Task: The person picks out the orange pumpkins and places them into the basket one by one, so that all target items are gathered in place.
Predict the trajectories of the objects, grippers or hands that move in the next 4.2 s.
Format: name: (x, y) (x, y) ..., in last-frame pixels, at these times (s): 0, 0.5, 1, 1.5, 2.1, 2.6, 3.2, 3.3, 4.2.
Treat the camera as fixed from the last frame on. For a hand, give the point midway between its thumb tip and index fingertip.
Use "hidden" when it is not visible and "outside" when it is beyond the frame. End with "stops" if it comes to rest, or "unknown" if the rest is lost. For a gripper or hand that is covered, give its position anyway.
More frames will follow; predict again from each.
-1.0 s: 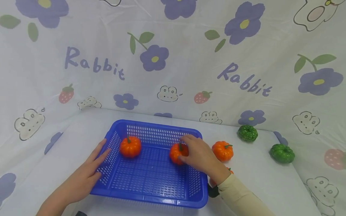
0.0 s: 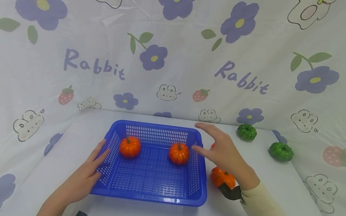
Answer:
right hand: (195, 133) (206, 134) (216, 135) (226, 139) (233, 143) (235, 147) (233, 153) (232, 155) (226, 163)

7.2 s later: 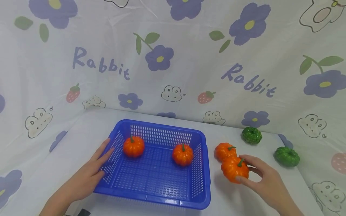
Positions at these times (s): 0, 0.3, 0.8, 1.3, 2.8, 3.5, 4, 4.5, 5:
orange pumpkin: (235, 170) (236, 168) (236, 163) (234, 160) (213, 152) (198, 150) (190, 148) (183, 149) (177, 148)
right hand: (233, 160) (234, 159) (234, 155) (233, 152) (213, 144) (201, 143) (193, 141) (187, 143) (181, 141)

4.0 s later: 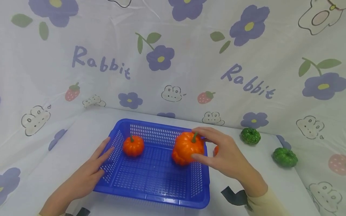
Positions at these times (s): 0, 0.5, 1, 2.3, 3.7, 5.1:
orange pumpkin: (190, 147) (183, 148) (177, 146) (158, 147) (143, 144) (128, 163)
right hand: (193, 141) (187, 142) (181, 140) (164, 141) (149, 139) (135, 154)

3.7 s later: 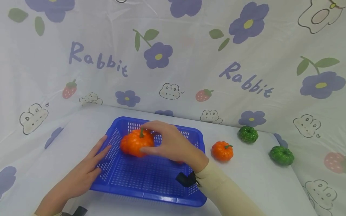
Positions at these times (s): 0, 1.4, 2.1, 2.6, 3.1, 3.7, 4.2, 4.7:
orange pumpkin: (141, 143) (125, 162) (124, 167) (122, 171) stops
right hand: (146, 137) (133, 153) (132, 158) (132, 160) (134, 154) (136, 143) (141, 137) (147, 133)

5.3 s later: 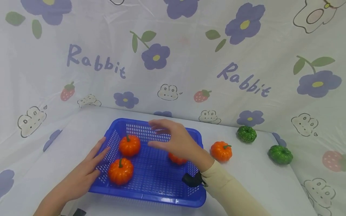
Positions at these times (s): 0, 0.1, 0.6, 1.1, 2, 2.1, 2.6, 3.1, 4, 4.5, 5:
right hand: (154, 131) (154, 131) (160, 130) (165, 130) (176, 129) (178, 129) (185, 127) (193, 125) (211, 125) (219, 128) (225, 130)

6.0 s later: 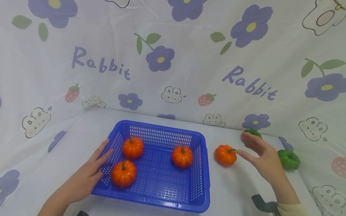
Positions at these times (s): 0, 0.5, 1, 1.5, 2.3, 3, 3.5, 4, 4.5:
orange pumpkin: (225, 155) (225, 155) (225, 155) (225, 155) (225, 155) (225, 154) (226, 155) (228, 151) (230, 148)
right hand: (236, 138) (236, 140) (235, 142) (233, 143) (230, 147) (228, 150) (228, 150) (231, 147) (232, 144)

